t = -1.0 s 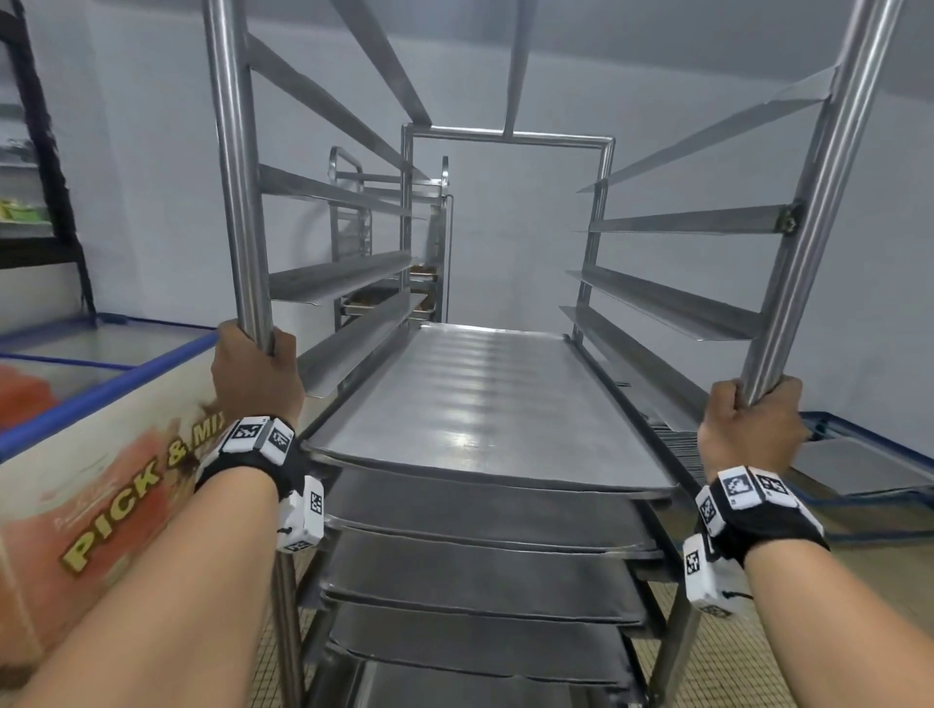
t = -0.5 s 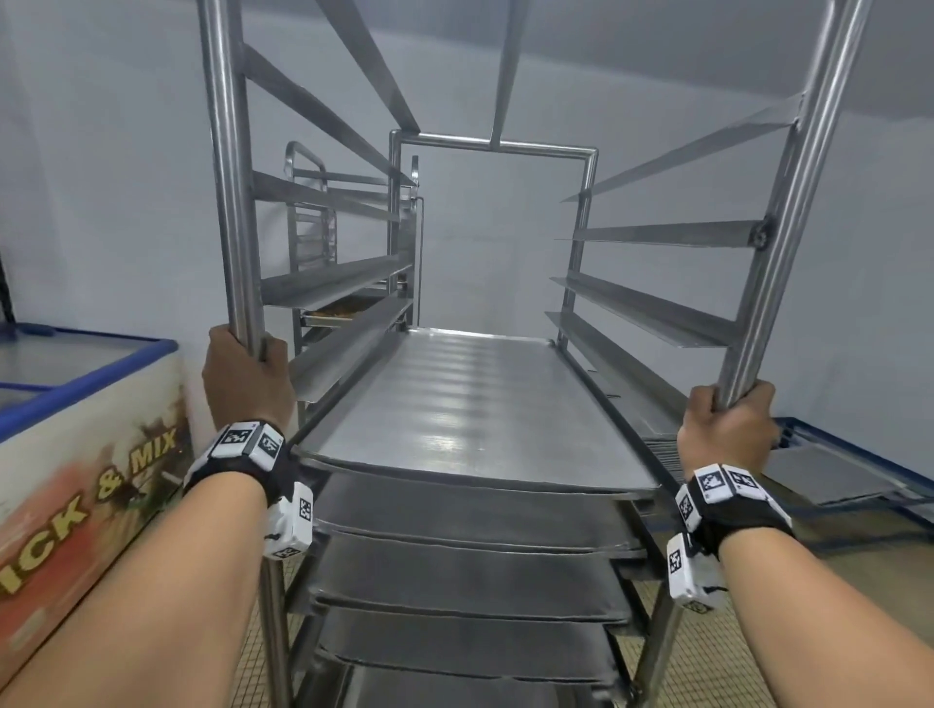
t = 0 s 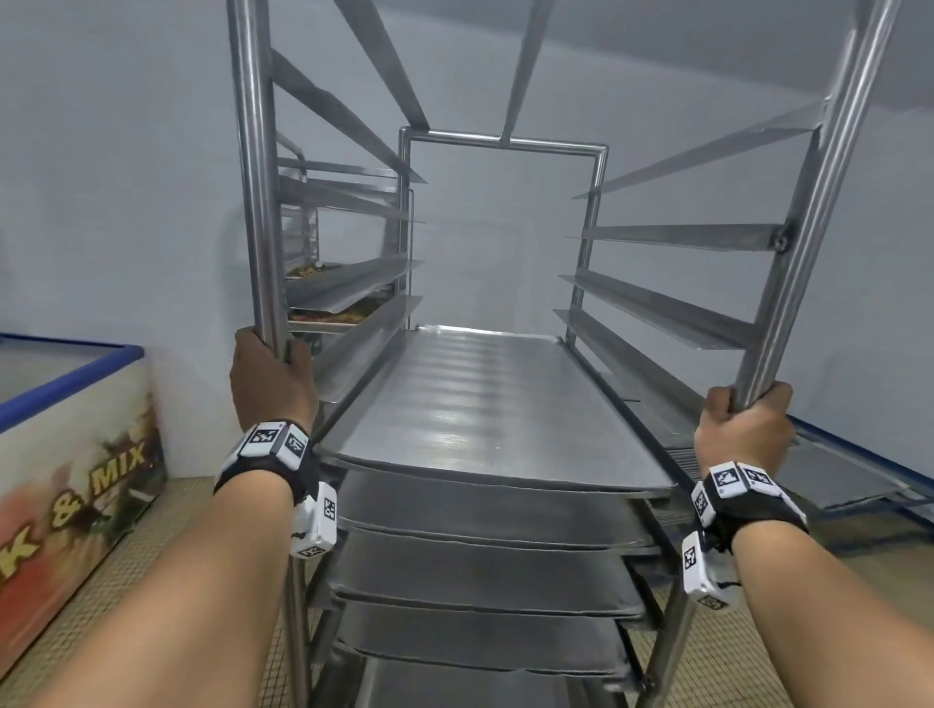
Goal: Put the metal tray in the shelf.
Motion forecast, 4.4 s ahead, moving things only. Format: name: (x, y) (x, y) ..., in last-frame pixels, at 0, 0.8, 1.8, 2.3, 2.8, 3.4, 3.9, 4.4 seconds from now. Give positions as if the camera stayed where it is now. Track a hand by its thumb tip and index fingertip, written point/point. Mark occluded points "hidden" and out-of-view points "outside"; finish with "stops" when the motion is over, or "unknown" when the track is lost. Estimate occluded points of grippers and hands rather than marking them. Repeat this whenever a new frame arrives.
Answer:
stainless steel rack trolley with empty trays: (489, 404) (524, 353) (525, 321) (543, 311) (547, 305) (545, 293) (546, 289) (542, 286)
left hand: (292, 337)/(269, 340) (376, 310)/(357, 313) (422, 291)/(411, 296) (454, 285)/(442, 289) (468, 279)/(460, 284) (478, 274)/(471, 278) stops
right hand: (730, 389)/(753, 403) (678, 344)/(689, 348) (642, 316)/(650, 322) (641, 306)/(646, 310) (630, 298)/(634, 300) (616, 289)/(620, 291) (606, 284)/(610, 285) (602, 282)/(605, 284)

